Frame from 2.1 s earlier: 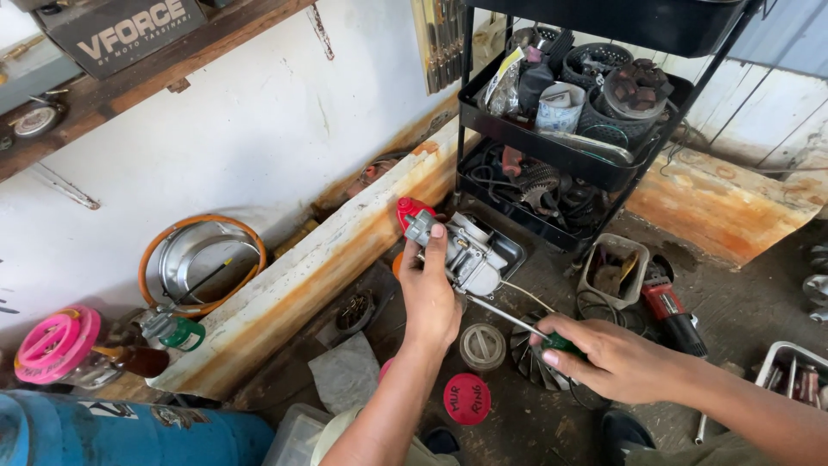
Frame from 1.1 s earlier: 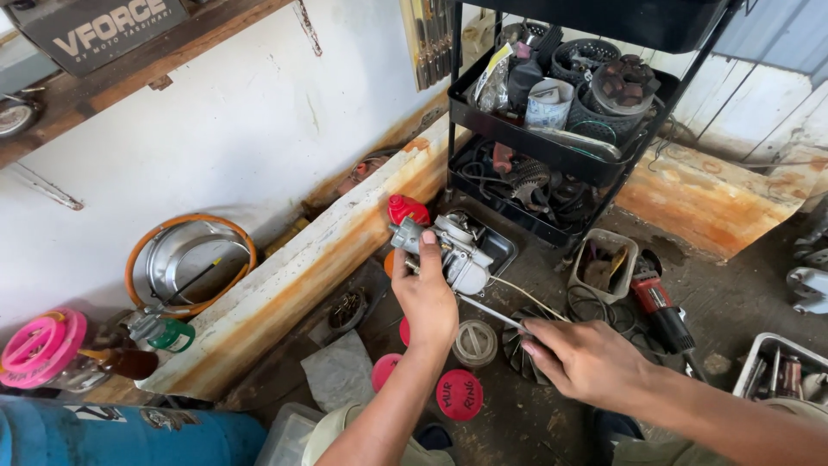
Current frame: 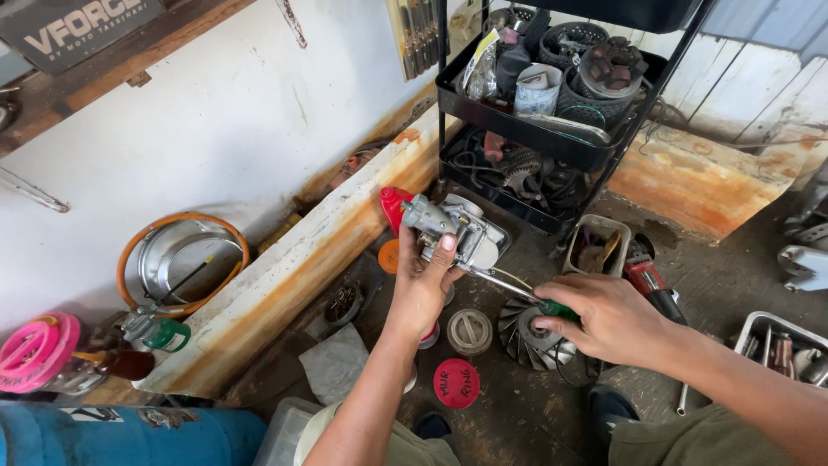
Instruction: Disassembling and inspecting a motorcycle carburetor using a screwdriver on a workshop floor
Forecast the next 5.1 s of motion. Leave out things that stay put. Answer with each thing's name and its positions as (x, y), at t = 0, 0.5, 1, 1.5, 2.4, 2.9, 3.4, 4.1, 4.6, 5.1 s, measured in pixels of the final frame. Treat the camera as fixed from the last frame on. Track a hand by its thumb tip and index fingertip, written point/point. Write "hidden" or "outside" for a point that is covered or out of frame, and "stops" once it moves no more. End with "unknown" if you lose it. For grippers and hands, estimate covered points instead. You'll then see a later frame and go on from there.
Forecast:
silver carburetor body: (440, 229) (471, 272) (475, 268) (446, 250) (445, 249) (452, 247) (446, 245) (435, 246) stops
gray metal carburetor float bowl: (481, 251) (507, 266) (510, 268) (486, 276) (486, 275) (492, 274) (485, 268) stops
green-handled screwdriver: (546, 304) (539, 315) (542, 314) (551, 324) (548, 325) (561, 344) (543, 321) (546, 316) stops
left hand: (448, 241)/(423, 210) (496, 295)/(487, 256) (497, 295)/(455, 241) (457, 263)/(431, 229) (456, 261)/(435, 233) (465, 261)/(447, 233) (460, 257)/(443, 239) (452, 246)/(429, 243) (451, 248)/(430, 244) (464, 246)/(433, 236)
right hand: (541, 318)/(536, 293) (528, 326)/(528, 302) (526, 320)/(526, 298) (548, 332)/(533, 311) (544, 327)/(528, 329) (544, 325)/(539, 356) (534, 324)/(526, 326) (545, 333)/(536, 304) stops

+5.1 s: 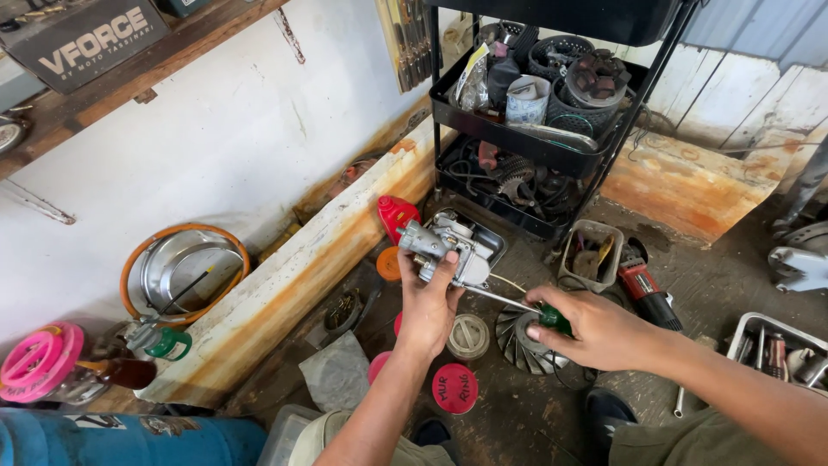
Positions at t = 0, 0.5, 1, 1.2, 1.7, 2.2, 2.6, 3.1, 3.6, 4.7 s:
silver carburetor body: (433, 249) (435, 248) (446, 253) (447, 254) (446, 253) (445, 253) (444, 252) (450, 265) stops
gray metal carburetor float bowl: (474, 269) (474, 269) (484, 275) stops
green-handled screwdriver: (542, 313) (539, 316) (547, 319) (549, 317) (548, 317) (548, 316) (548, 320) (548, 322) (556, 315) (570, 313)
left hand: (458, 248)/(428, 239) (457, 248)/(432, 244) (470, 259)/(443, 250) (469, 261)/(442, 251) (468, 258)/(443, 252) (470, 256)/(444, 251) (468, 253)/(442, 247) (465, 255)/(436, 258) (468, 262)/(441, 267) (468, 255)/(438, 263)
right hand: (539, 332)/(534, 303) (531, 322)/(521, 321) (534, 330)/(542, 320) (533, 321)/(532, 321) (527, 326)/(539, 320) (527, 329)/(543, 318) (531, 328)/(546, 321) (529, 321)/(534, 317) (521, 313)/(492, 291) (524, 314)/(489, 295)

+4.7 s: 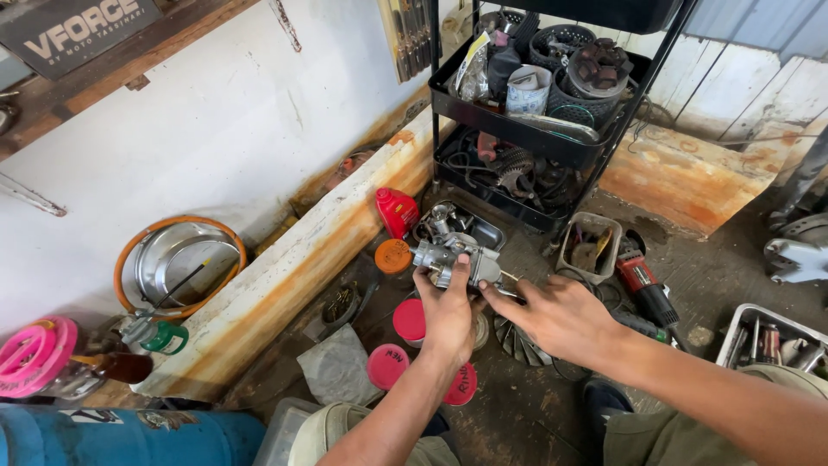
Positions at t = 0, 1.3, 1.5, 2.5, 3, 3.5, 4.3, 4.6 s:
silver carburetor body: (446, 260) (418, 247) (425, 248) (487, 279) (491, 297) (479, 307) (474, 305) (473, 295)
gray metal carburetor float bowl: (486, 269) (457, 257) (463, 261) (536, 279) (558, 305) (554, 318) (553, 328) (536, 329)
green-handled screwdriver: (569, 308) (545, 368) (542, 374) hidden hidden hidden hidden hidden
left hand: (466, 250)/(436, 258) (432, 230)/(408, 242) (438, 235)/(417, 239) (472, 301)/(487, 271) (466, 298)/(487, 285) (432, 297)/(471, 281) (422, 303)/(489, 281) (423, 315)/(490, 278)
right hand: (523, 309)/(488, 290) (493, 338)/(484, 320) (500, 314)/(498, 302) (528, 305)/(536, 257) (554, 342)/(560, 278) (566, 357)/(560, 286) (563, 360)/(556, 291) (537, 370)/(563, 302)

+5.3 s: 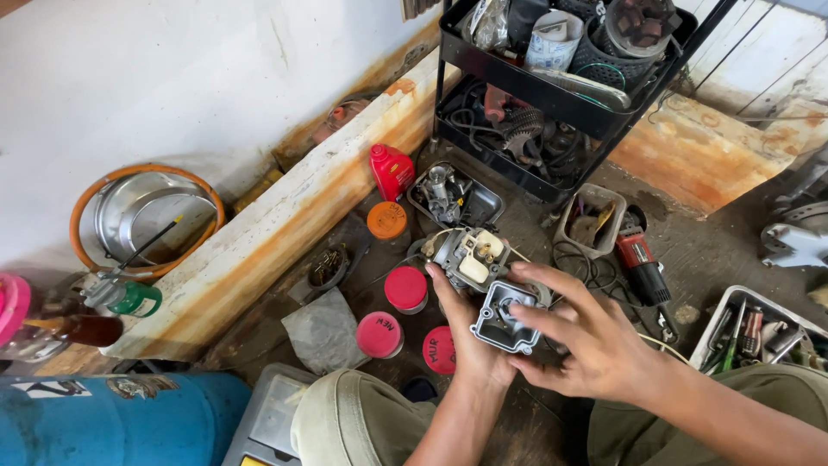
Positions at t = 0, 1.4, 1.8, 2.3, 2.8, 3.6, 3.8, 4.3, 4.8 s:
silver carburetor body: (472, 258) (445, 259) (446, 260) (442, 261) (451, 266) (398, 257) (389, 259) (392, 260) (402, 260)
gray metal carburetor float bowl: (508, 317) (496, 316) (496, 320) (494, 325) (500, 335) (539, 264) (522, 258) (474, 290) (470, 291)
left hand: (427, 274)/(488, 246) (403, 277)/(453, 253) (402, 273)/(459, 243) (394, 273)/(456, 239) (404, 275)/(445, 241) (350, 274)/(398, 231) (333, 266)/(388, 235) (333, 267)/(395, 239) (341, 261)/(405, 240)
right hand: (516, 357)/(515, 303) (516, 365)/(523, 350) (522, 373)/(511, 346) (524, 378)/(526, 356) (518, 375)/(519, 292) (538, 294)/(556, 232) (523, 283)/(530, 233) (486, 308)/(473, 266) (482, 308)/(465, 269)

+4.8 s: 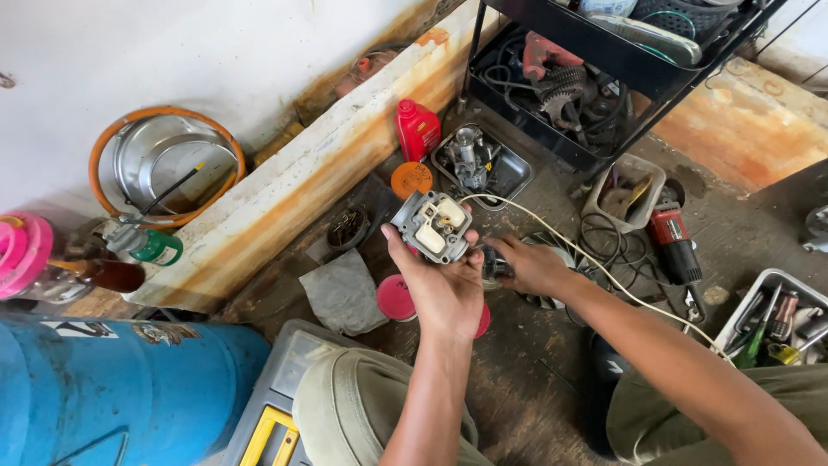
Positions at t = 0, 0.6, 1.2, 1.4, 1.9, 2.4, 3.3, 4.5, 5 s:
silver carburetor body: (435, 227) (469, 245) (514, 272) (514, 272) (512, 274) (518, 273) (508, 272) (505, 302) (499, 288)
left hand: (372, 223)/(439, 206) (407, 216)/(477, 213) (466, 244)/(516, 241) (466, 246)/(515, 240) (464, 246)/(515, 239) (469, 244)/(520, 239) (463, 247)/(510, 240) (485, 273)/(508, 237) (464, 253)/(504, 241)
right hand: (504, 282)/(489, 242) (528, 227)/(536, 231) (566, 296)/(560, 240) (556, 303)/(553, 253) (558, 310)/(553, 263) (558, 306)/(556, 254) (558, 321)/(551, 276) (562, 336)/(559, 318) (561, 319)/(549, 301)

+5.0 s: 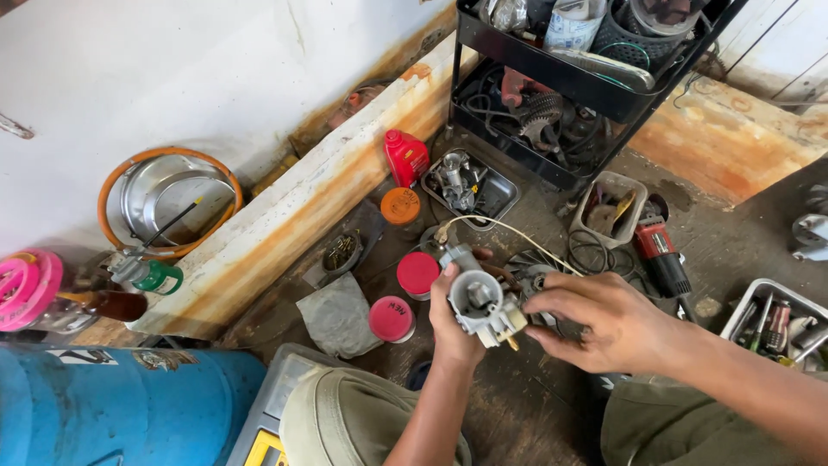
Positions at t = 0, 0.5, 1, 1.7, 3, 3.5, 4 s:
silver carburetor body: (483, 302) (459, 283) (393, 268) (379, 270) (423, 279) (431, 280) (434, 282)
gray metal carburetor float bowl: hidden hidden (477, 278) (484, 259) (466, 322) stops
green-handled screwdriver: hidden hidden hidden hidden (526, 338) (527, 355) (530, 365)
left hand: (446, 269)/(486, 256) (417, 260)/(457, 249) (346, 254)/(391, 240) (330, 257)/(374, 241) (385, 263)/(424, 255) (395, 262)/(435, 255) (395, 261)/(436, 254)
right hand: (538, 329)/(525, 312) (543, 289)/(537, 266) (544, 275)/(528, 274) (483, 281)/(487, 242) (510, 334)/(526, 323) (518, 360)/(527, 334) (541, 290)/(548, 289)

